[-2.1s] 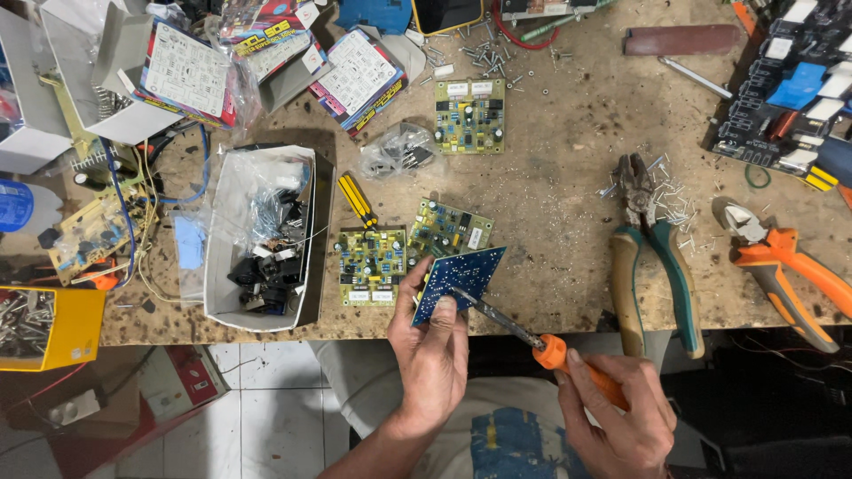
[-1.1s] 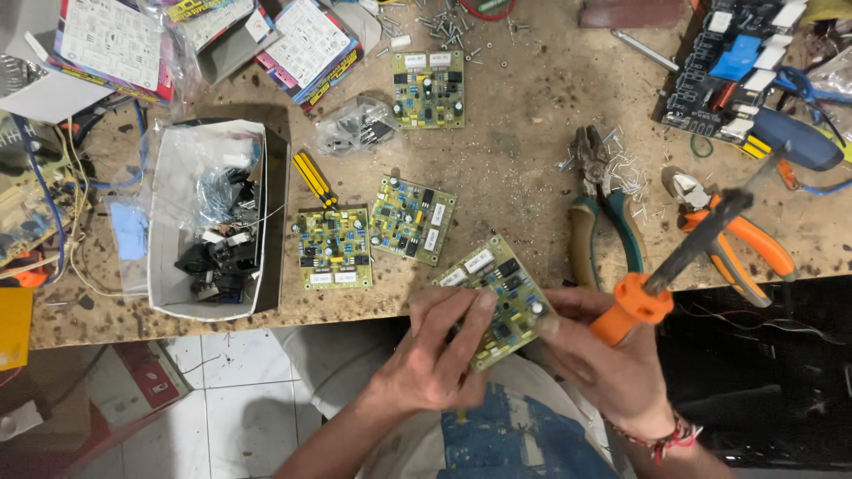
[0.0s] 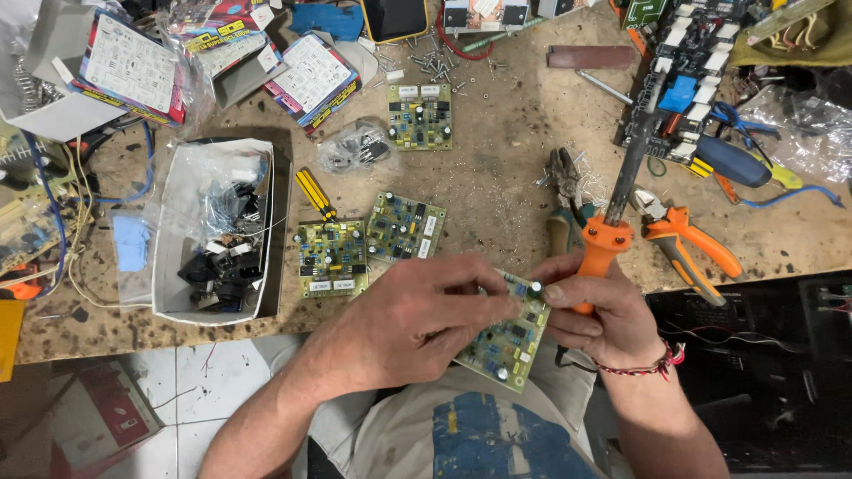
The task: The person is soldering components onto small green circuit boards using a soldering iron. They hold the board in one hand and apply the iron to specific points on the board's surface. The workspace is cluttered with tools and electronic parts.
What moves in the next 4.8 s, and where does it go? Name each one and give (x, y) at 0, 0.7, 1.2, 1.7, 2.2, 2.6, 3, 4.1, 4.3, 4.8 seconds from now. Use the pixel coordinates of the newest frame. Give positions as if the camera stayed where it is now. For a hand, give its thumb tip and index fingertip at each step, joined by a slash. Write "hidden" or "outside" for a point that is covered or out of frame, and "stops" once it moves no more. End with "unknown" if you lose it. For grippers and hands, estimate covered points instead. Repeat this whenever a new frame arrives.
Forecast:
green circuit board with blue underside: (498, 329) (493, 324) (488, 326) (496, 328) (509, 329) (513, 330) (519, 317) (517, 312) (510, 316) (506, 311)
orange-handled soldering iron: (607, 237) (615, 244) (599, 237) (599, 223) (614, 222) (613, 218) (627, 206) (635, 206) (628, 214) (629, 215)
left hand: (493, 306)/(519, 314) (477, 310)/(506, 321) (479, 317)/(494, 319) (493, 311)/(516, 316) (518, 318)/(506, 330) (527, 313)/(505, 327) (546, 296)/(548, 300) (539, 297)/(544, 308) (523, 302)/(525, 319) (520, 288)/(490, 310)
right hand: (549, 297)/(525, 284) (546, 302)/(522, 290) (535, 298)/(518, 289) (549, 288)/(524, 273) (561, 289)/(532, 273) (563, 286)/(536, 271) (578, 273)/(551, 257) (572, 271)/(548, 254) (561, 276)/(543, 263) (554, 279)/(539, 263)

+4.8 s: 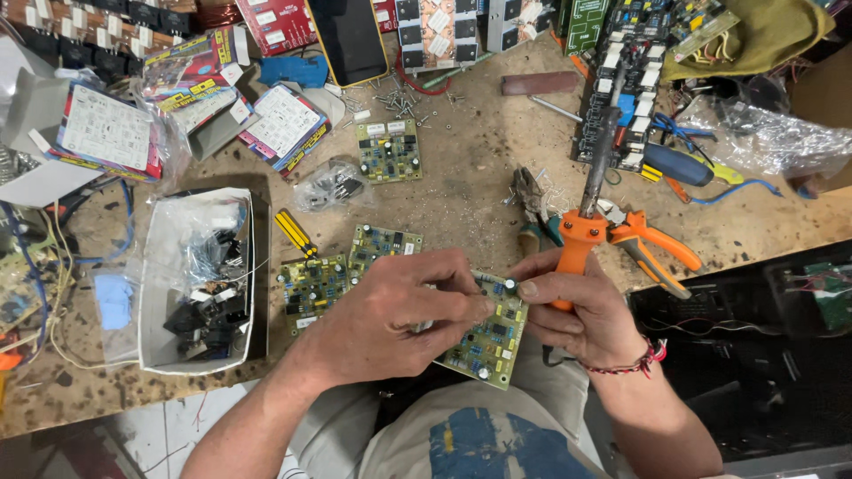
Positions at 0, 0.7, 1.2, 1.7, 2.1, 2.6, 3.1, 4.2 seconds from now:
green circuit board with blue underside: (481, 329) (484, 333) (479, 328) (475, 304) (428, 300) (351, 317) (331, 310) (363, 334)
orange-handled soldering iron: (583, 228) (578, 225) (586, 229) (609, 242) (555, 231) (480, 209) (478, 217) (474, 219)
left hand: (485, 307)/(461, 330) (493, 321)/(466, 335) (474, 323)/(495, 331) (467, 317)/(492, 309) (347, 318)/(394, 231) (265, 324)/(327, 254) (237, 325)/(302, 240) (271, 395)/(336, 259)
right hand: (525, 293)/(510, 280) (529, 292)/(514, 275) (523, 293)/(507, 281) (528, 294)/(514, 275) (496, 288)/(478, 281) (483, 250)/(498, 207) (493, 269)/(488, 219) (410, 335)/(412, 326)

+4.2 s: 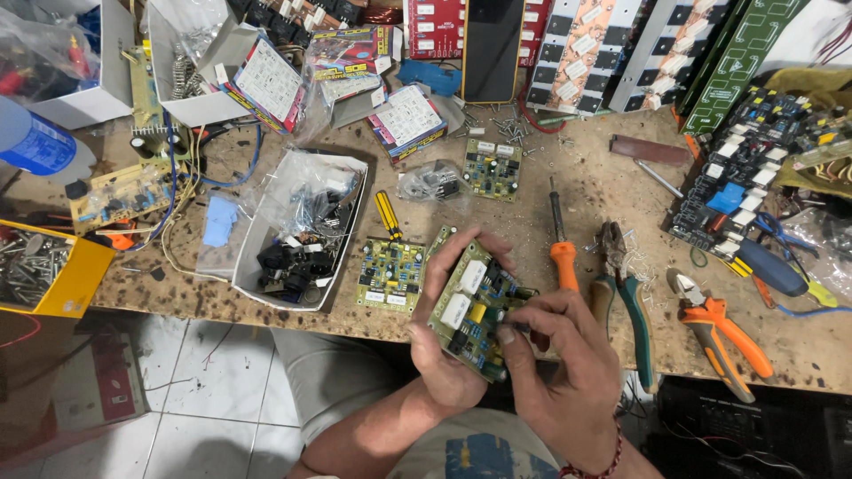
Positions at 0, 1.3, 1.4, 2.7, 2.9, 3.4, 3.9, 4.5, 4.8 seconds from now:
green circuit board with blue underside: (477, 310) (484, 300) (483, 297) (508, 351) (506, 356) (509, 355) (501, 346) (472, 330) (486, 337)
left hand: (409, 328)/(475, 238) (425, 274)/(493, 238) (424, 264)/(489, 236) (528, 285)/(530, 332) (529, 292)/(539, 341) (528, 287)/(535, 330) (511, 278)/(551, 312) (434, 291)/(502, 260) (445, 315)/(478, 261)
right hand: (508, 327)/(512, 320) (526, 323)/(516, 306) (542, 321)/(523, 290) (523, 344)/(519, 345) (524, 355)/(520, 352) (521, 352)/(515, 351) (534, 359)/(518, 336) (549, 387)/(563, 348) (510, 389)/(519, 355)

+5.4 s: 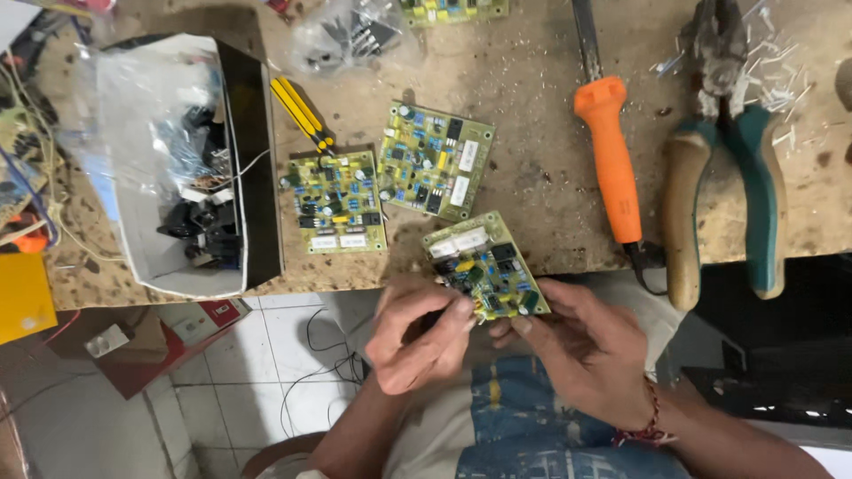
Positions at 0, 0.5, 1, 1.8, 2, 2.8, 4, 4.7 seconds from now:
green circuit board with blue underside: (486, 270) (486, 259) (488, 256) (494, 250) (495, 252) (500, 252) (506, 243) (497, 242)
left hand: (465, 294)/(463, 301) (470, 280)/(472, 282) (478, 285)/(479, 280) (495, 273)/(481, 283) (490, 279)/(488, 279) (483, 314)/(477, 278) (483, 275)/(492, 267) (485, 270)/(491, 263)
right hand: (520, 324)/(522, 288) (518, 310)/(524, 272) (518, 312)/(525, 275) (524, 303)/(525, 267) (528, 307)/(521, 267) (532, 309)/(523, 273) (537, 266)/(527, 265) (519, 273)/(516, 267)

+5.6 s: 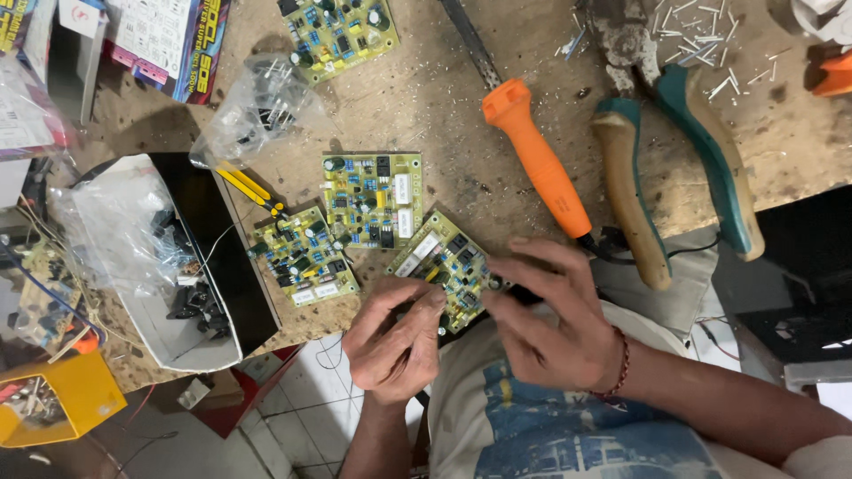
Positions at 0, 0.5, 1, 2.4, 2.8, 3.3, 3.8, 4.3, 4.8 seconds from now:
green circuit board with blue underside: (446, 273) (441, 271) (442, 268) (421, 284) (365, 279) stops
orange-handled soldering iron: (507, 102) (507, 102) (507, 102) (507, 102) (507, 102) (515, 114) (534, 305) (524, 304) (520, 305)
left hand: (436, 299)/(437, 294) (435, 305)/(433, 297) (434, 302)/(432, 303) (459, 353)/(396, 293) (382, 291)/(325, 252) (371, 288)/(335, 245) (370, 283)/(336, 243) stops
right hand: (505, 306)/(484, 297) (469, 331)/(459, 302) (487, 333)/(475, 303) (472, 318)/(476, 279) (477, 236)/(471, 210) (543, 189)/(534, 143) (549, 330)/(545, 297) (540, 326)/(534, 296) (536, 326)/(531, 301)

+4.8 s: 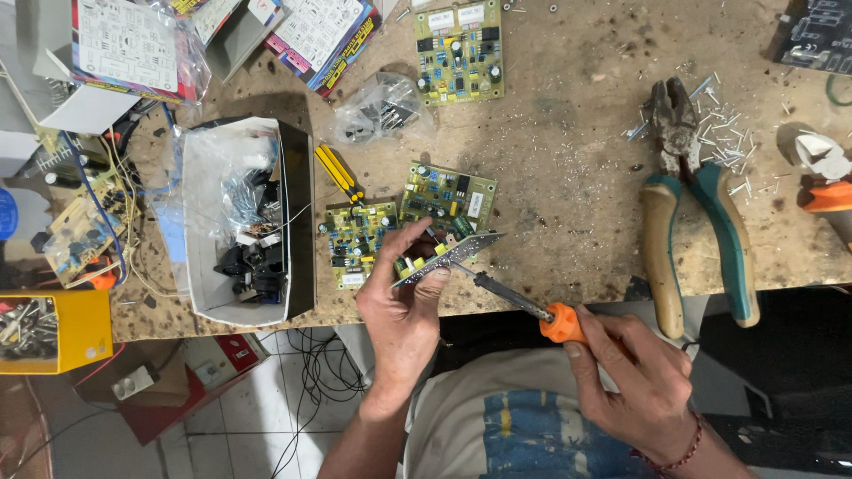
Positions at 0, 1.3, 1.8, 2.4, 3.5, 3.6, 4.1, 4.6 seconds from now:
green circuit board with blue underside: (445, 257) (446, 258) (445, 258) (465, 276) stops
orange-handled soldering iron: (560, 322) (566, 324) (594, 339) (617, 332) (602, 326) (601, 327) (600, 327) (664, 306)
left hand: (447, 264)/(427, 226) (449, 266)/(431, 226) (440, 275)/(429, 226) (457, 291)/(453, 252) (457, 286)/(446, 246) stops
right hand: (574, 341)/(577, 316) (580, 337)/(582, 321) (620, 354)/(625, 345) (628, 365)/(644, 335) (610, 345)/(621, 324) (613, 348)/(621, 327) (615, 348)/(621, 322) (688, 321)/(663, 334)

